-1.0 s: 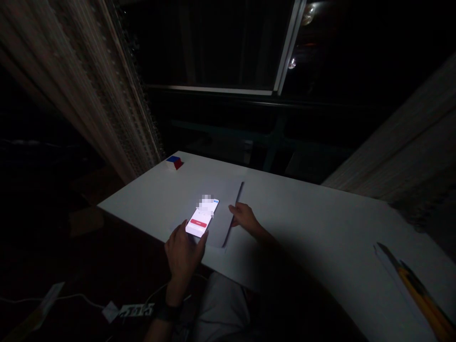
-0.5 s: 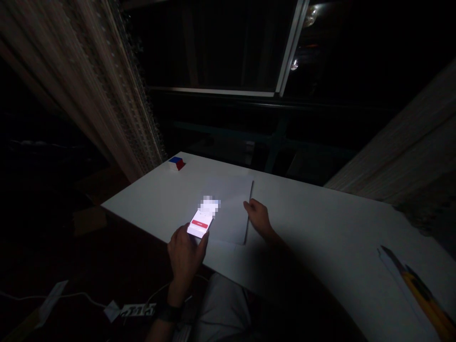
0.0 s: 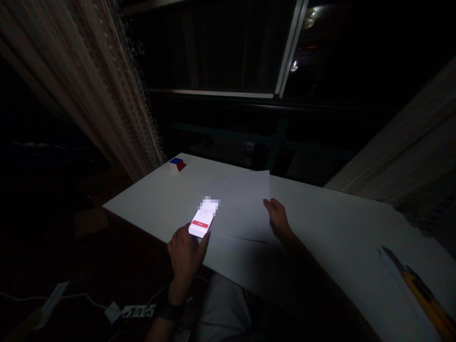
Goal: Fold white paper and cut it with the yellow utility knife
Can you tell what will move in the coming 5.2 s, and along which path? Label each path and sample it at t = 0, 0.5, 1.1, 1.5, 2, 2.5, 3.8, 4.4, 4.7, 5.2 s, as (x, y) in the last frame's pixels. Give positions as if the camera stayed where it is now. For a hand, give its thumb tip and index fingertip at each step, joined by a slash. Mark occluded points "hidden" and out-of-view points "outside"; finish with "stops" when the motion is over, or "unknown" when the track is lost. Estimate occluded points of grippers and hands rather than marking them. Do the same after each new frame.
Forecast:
smartphone with lit screen: (204, 219) (213, 216) stops
white paper sheet: (242, 204) (284, 220) (298, 224) (301, 227) (306, 225) (303, 233) (302, 249) (298, 258) (299, 260) (303, 261)
left hand: (205, 233)/(193, 225) (217, 231)/(201, 221) (282, 209)/(278, 207) (282, 215)/(280, 211) (280, 216)/(278, 206) (276, 207)/(276, 200) (295, 233)/(287, 208) (289, 219)/(285, 210) stops
right hand: (264, 200)/(271, 210) (309, 219)/(313, 224) (329, 228)/(322, 225) unknown

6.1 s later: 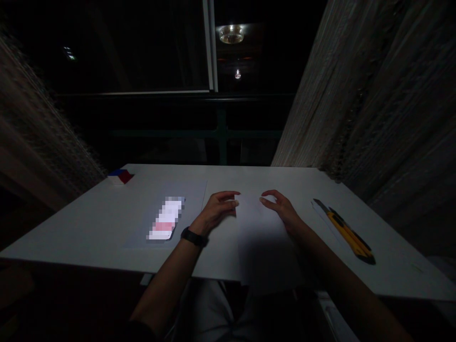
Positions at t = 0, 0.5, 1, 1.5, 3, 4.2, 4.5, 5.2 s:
left hand: (239, 204)/(239, 194) (239, 204)/(239, 194) (239, 206)/(239, 196) (238, 203)/(239, 195) (236, 195)/(232, 189) (235, 200)/(234, 194) (234, 198)/(233, 192) (233, 194)/(231, 191)
right hand: (262, 201)/(263, 195) (260, 201)/(264, 187) (261, 204)/(262, 190) (261, 204)/(262, 190) (256, 195)/(260, 181) stops

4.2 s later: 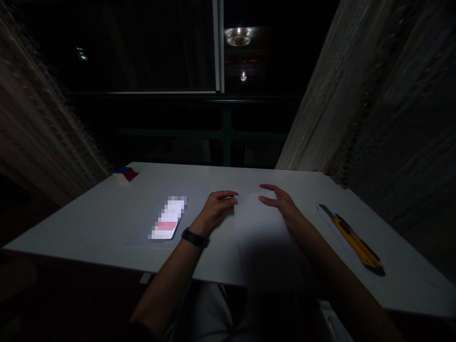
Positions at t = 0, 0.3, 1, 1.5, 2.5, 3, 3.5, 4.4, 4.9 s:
white paper sheet: (263, 236) (262, 235) (259, 233) (252, 229) (255, 195) (249, 196) (248, 197) (247, 197) (251, 198)
left hand: (238, 202)/(237, 195) (238, 200)/(236, 194) (237, 196)/(234, 192) (232, 193)/(230, 191) (230, 187)/(236, 185) (230, 190)/(228, 184) (229, 190)/(227, 183) (228, 189)/(228, 183) (230, 190)/(231, 184)
right hand: (261, 199)/(261, 186) (261, 198)/(262, 186) (260, 196)/(264, 185) (257, 199)/(260, 189) (265, 187)/(277, 177) (257, 186)/(268, 179) (254, 190)/(266, 181) (264, 166)/(265, 160) (247, 166)/(253, 172)

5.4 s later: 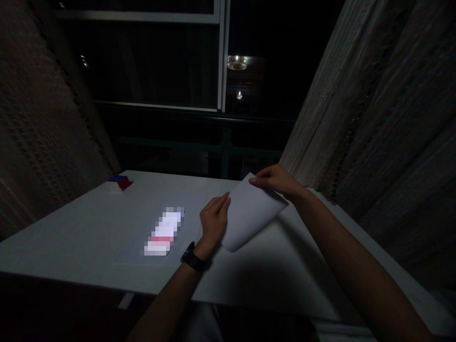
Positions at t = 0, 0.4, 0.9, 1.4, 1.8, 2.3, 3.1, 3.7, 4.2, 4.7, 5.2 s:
white paper sheet: (251, 211) (250, 205) (248, 208) (248, 209) (248, 209) (248, 208) (247, 209) (245, 209) (244, 208) (242, 213) (241, 215)
left hand: (230, 201)/(232, 193) (238, 187)/(241, 180) (237, 189)/(239, 182) (237, 191)/(239, 183) (234, 194)/(236, 185) (234, 194)/(236, 186) (233, 194)/(236, 186) (231, 192)/(231, 184) (227, 190)/(226, 185) (226, 193)/(224, 188) (223, 195)/(221, 191)
right hand: (248, 181)/(252, 187) (249, 176)/(251, 182) (248, 177)/(249, 182) (247, 176)/(250, 182) (248, 175)/(251, 183) (248, 174)/(252, 184) (248, 175)/(252, 184) (252, 180)/(251, 178) (252, 196)/(254, 190) (251, 202)/(252, 196) (252, 203)/(251, 203)

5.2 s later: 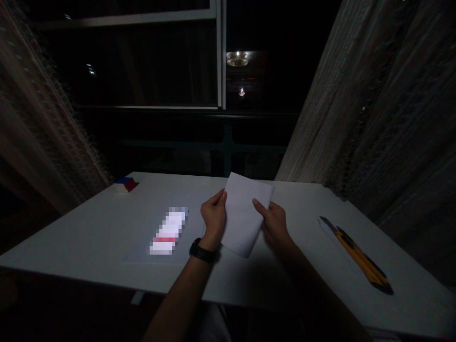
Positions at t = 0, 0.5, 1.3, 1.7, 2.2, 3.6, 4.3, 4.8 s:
white paper sheet: (244, 214) (243, 214) (237, 210) (236, 208) (241, 210) (249, 202) stops
right hand: (254, 201)/(254, 201) (257, 199)/(254, 199) (250, 205)/(250, 212) (249, 207)/(249, 214) (248, 209)/(247, 208) (259, 201)/(258, 201) (265, 197)/(263, 201) (269, 195)/(267, 200)

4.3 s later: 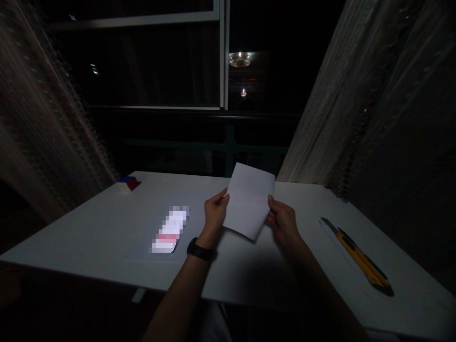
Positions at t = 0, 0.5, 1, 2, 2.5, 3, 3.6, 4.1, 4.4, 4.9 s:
white paper sheet: (249, 200) (251, 202) (253, 203) (257, 212) (251, 223) (251, 224) (246, 210) (247, 209) (247, 211) (247, 214)
left hand: (230, 196)/(228, 189) (232, 197)/(230, 190) (234, 197)/(231, 190) (239, 198)/(239, 194) (231, 194)/(233, 195) (230, 193)/(232, 196) (226, 186)/(224, 177) stops
right hand: (266, 198)/(265, 202) (271, 196)/(269, 200) (274, 194)/(271, 201) (280, 192)/(276, 196) (269, 197)/(264, 202) (268, 197)/(264, 202) (265, 196)/(262, 206) (270, 191)/(264, 195) stops

